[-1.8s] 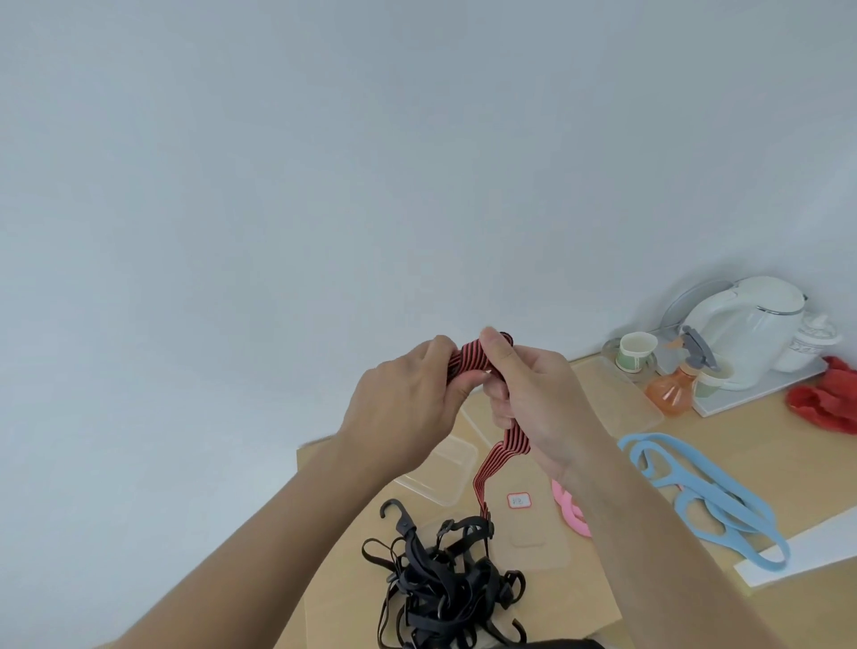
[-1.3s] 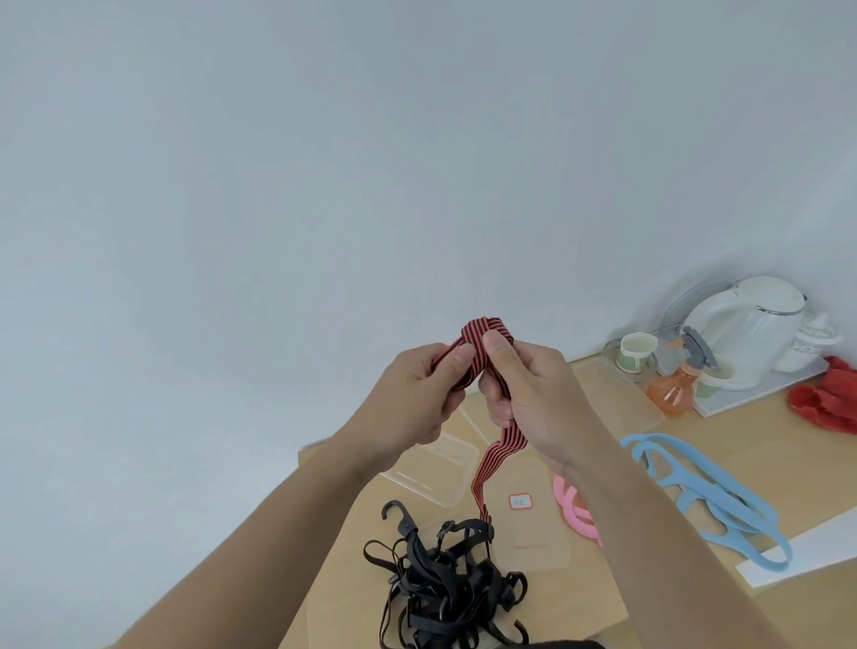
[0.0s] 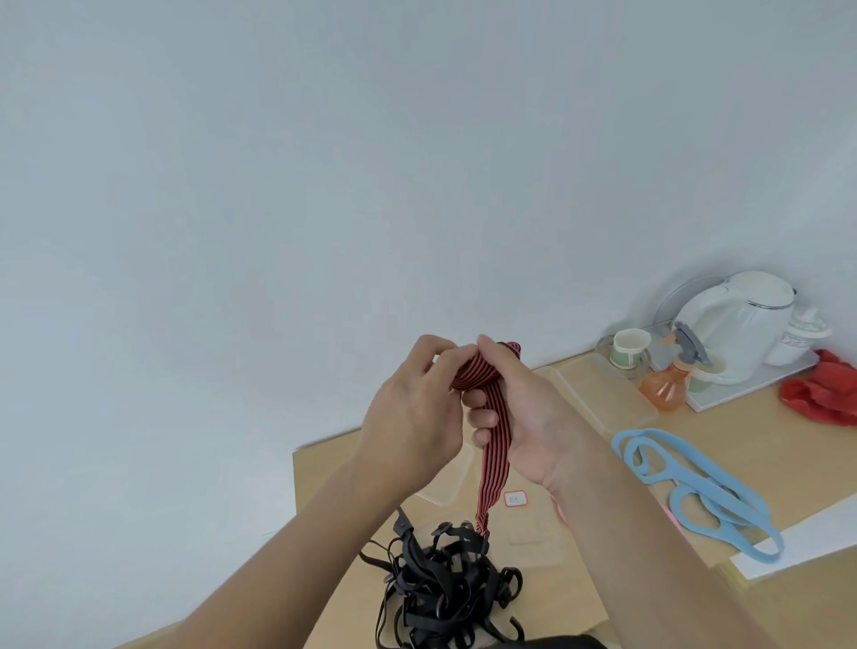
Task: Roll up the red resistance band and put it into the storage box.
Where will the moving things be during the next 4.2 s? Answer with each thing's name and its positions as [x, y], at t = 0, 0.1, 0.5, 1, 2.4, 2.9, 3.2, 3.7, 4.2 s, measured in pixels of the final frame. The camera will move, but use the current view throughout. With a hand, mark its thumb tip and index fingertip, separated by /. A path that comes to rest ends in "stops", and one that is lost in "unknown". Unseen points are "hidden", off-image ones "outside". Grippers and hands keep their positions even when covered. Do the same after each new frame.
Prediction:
red and black striped resistance band: [482, 372] [483, 371] [489, 357] [492, 366] [458, 359] [444, 360] [458, 361] [449, 332] [419, 341]
left hand: [451, 392]/[472, 351] [471, 398]/[472, 364] [464, 361]/[467, 369] [470, 377]/[477, 361] [462, 369]/[480, 344] [463, 346]/[437, 338] [457, 367]/[470, 347] [485, 347]/[453, 319] [444, 349]/[436, 298]
right hand: [473, 334]/[455, 376] [475, 337]/[453, 373] [479, 344]/[465, 380] [478, 340]/[455, 381] [439, 399]/[448, 419] [447, 396]/[455, 394] [446, 395]/[458, 415] [434, 380]/[443, 378] [422, 409]/[438, 376]

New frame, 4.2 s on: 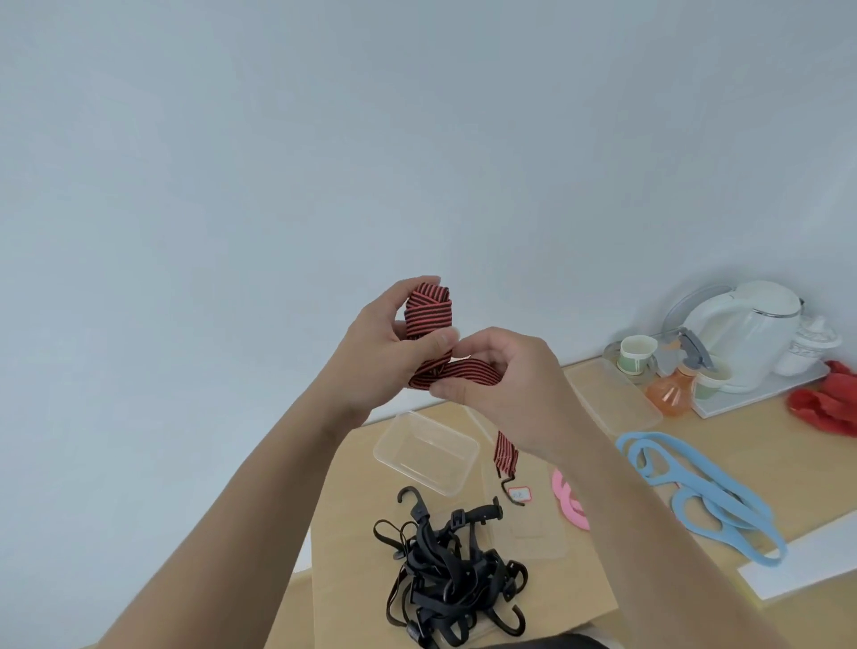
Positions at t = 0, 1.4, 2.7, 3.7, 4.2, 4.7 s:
red and black striped resistance band: [430, 325] [450, 372] [454, 346] [442, 347] [440, 339] [426, 332]
left hand: [452, 333]/[446, 289] [440, 351]/[443, 361] [459, 328]/[454, 326] [435, 317]/[450, 359] [429, 303]/[442, 346] [412, 284]/[434, 352]
right hand: [431, 386]/[446, 358] [438, 390]/[446, 389] [454, 371]/[446, 298] [442, 356]/[437, 355] [463, 310]/[456, 350] [446, 311]/[417, 354]

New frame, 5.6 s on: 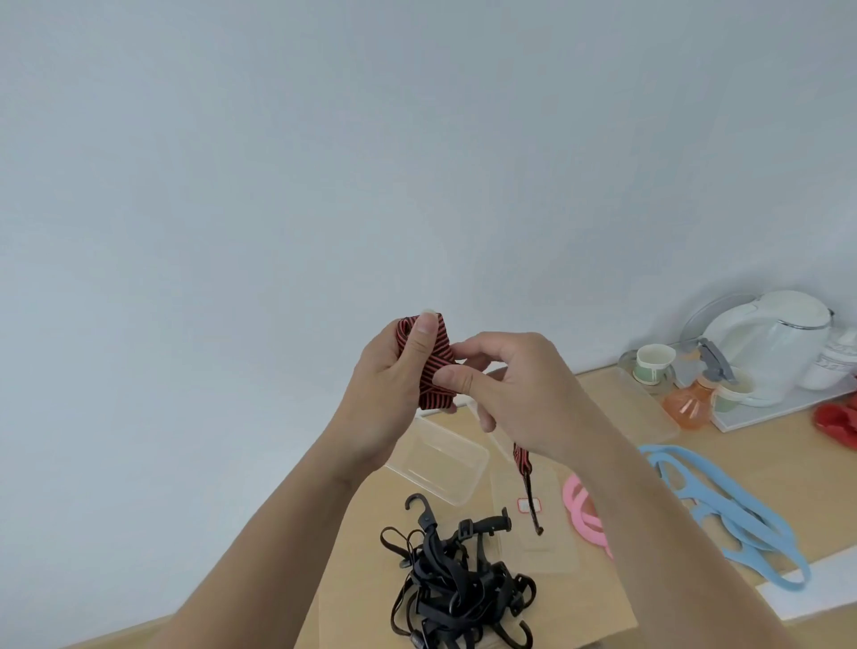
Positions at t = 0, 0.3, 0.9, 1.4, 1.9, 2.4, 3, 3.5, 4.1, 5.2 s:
red and black striped resistance band: [433, 361] [438, 381] [449, 379] [437, 344] [419, 354] [408, 356] [392, 349] [406, 372] [429, 366] [458, 396]
left hand: [433, 309]/[443, 351] [449, 317]/[462, 370] [466, 328]/[448, 340] [471, 339]/[481, 346] [415, 320]/[449, 325] [403, 333]/[425, 322] [392, 320]/[410, 310] [411, 419]/[423, 369] [454, 365]/[451, 364] [473, 382]/[492, 380]
right hand: [438, 369]/[441, 361] [461, 359]/[471, 381] [466, 350]/[435, 333] [439, 355]/[440, 324] [428, 341]/[433, 320] [442, 364]/[436, 364] [454, 336]/[454, 351] [441, 348]/[421, 371] [495, 315]/[466, 336] [527, 338]/[499, 358]

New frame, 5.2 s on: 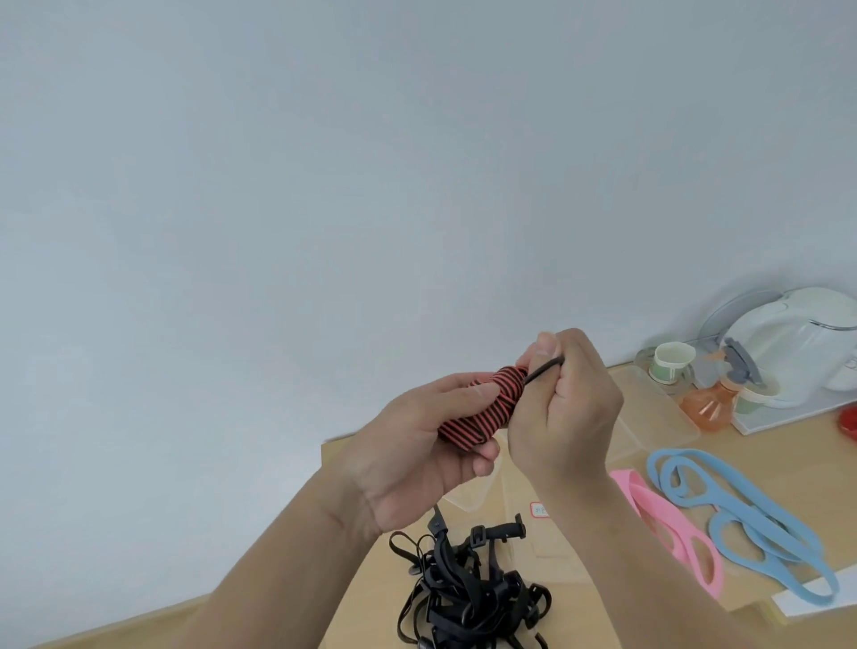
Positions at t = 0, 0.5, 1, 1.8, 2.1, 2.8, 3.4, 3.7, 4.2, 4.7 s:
red and black striped resistance band: [483, 412] [461, 390] [502, 404] [515, 399] [502, 425] [491, 395] [500, 394] [524, 425] [601, 433] [764, 406]
left hand: [503, 399]/[520, 393] [478, 400]/[478, 389] [486, 432]/[502, 369] [510, 416]/[521, 366] [493, 416]/[512, 391] [482, 400]/[494, 365] [526, 401]/[513, 345] [533, 400]/[540, 401] [616, 428]/[601, 399] [706, 383]/[706, 374]
right hand: [562, 349]/[529, 369] [520, 402]/[504, 395] [533, 380]/[555, 437] [529, 333]/[503, 363] [511, 346]/[511, 391] [512, 340]/[481, 395] [530, 348]/[527, 413] [548, 368]/[565, 421] [650, 380]/[608, 430] [807, 316]/[701, 364]

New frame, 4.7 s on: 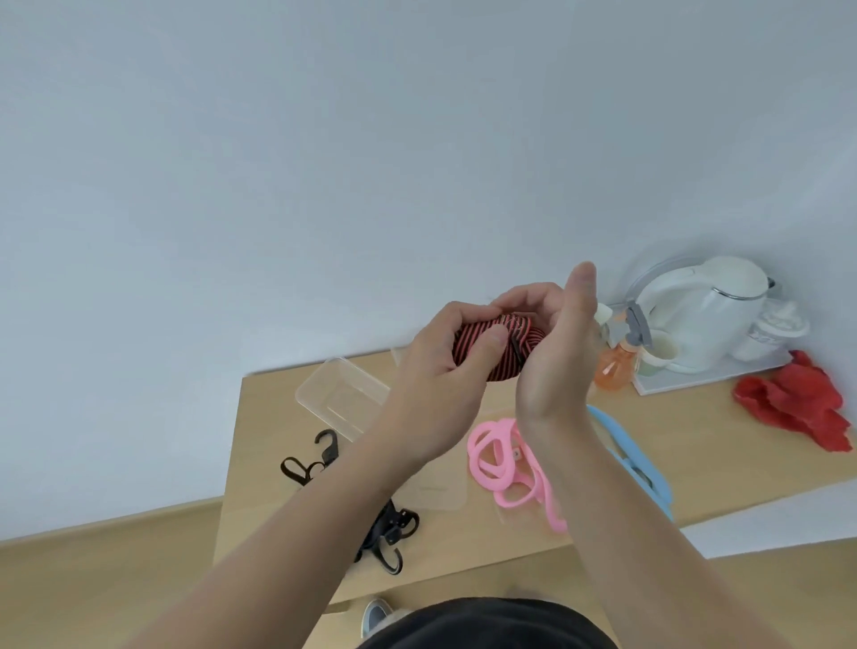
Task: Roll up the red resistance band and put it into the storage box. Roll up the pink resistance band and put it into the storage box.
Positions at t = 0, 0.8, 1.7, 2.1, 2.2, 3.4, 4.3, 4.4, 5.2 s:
red and black striped resistance band: [503, 345] [450, 389] [418, 367] [416, 359] [417, 359] [424, 363] stops
pink resistance band: [512, 466] [512, 466] [512, 466] [512, 466] [512, 466] [518, 468] [535, 452] [538, 450] [531, 422]
left hand: [495, 327]/[503, 319] [469, 395]/[432, 367] [389, 353]/[390, 339] [390, 347]/[390, 335] [392, 348]/[390, 334] [518, 436]/[514, 424] [549, 398]/[555, 406] [555, 393]/[553, 405] [554, 354]/[560, 363]
right hand: [584, 266]/[500, 309] [456, 370]/[459, 373] [414, 362]/[420, 354] [416, 359]/[422, 348] [419, 359]/[422, 346] [539, 428]/[535, 428] [549, 403]/[551, 398] [541, 406]/[548, 394] [551, 397]/[551, 401]

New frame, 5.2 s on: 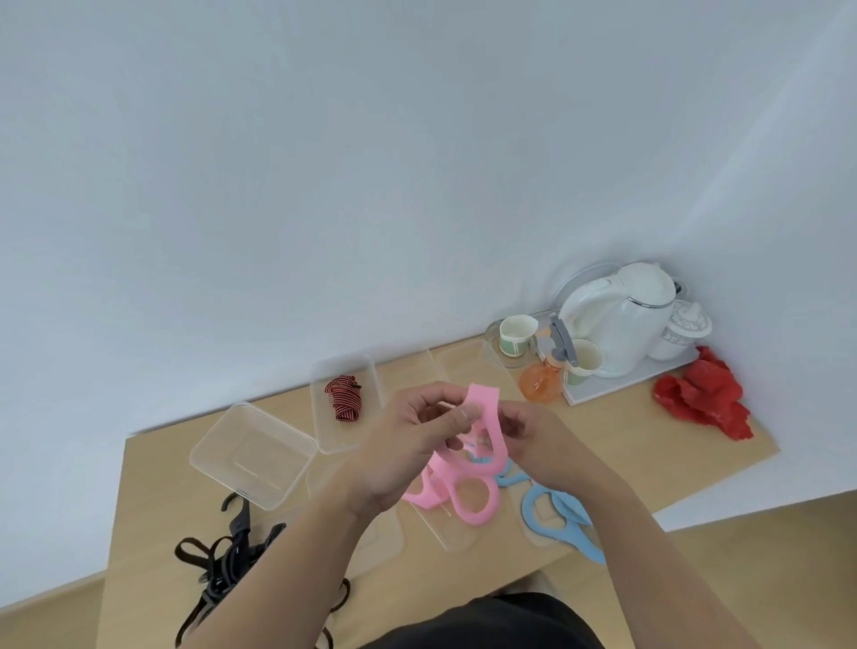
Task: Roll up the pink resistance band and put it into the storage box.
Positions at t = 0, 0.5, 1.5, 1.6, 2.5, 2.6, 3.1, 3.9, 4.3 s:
pink resistance band: [463, 460] [474, 447] [594, 431] [598, 442] [486, 414] [471, 403] [412, 400] [410, 392] [422, 403]
left hand: [475, 407]/[484, 411] [480, 380]/[494, 379] [614, 349]/[592, 345] [609, 349]/[587, 352] [457, 290]/[462, 286] [449, 324]/[454, 320] [407, 354]/[417, 349] [407, 318]/[417, 357] [401, 350]/[425, 338]
right hand: [480, 438]/[480, 441] [488, 477]/[465, 408] [605, 332]/[601, 334] [614, 338]/[608, 337] [479, 279]/[470, 284] [456, 259]/[451, 262] [404, 252]/[390, 253] [424, 275]/[407, 275] [436, 360]/[424, 362]

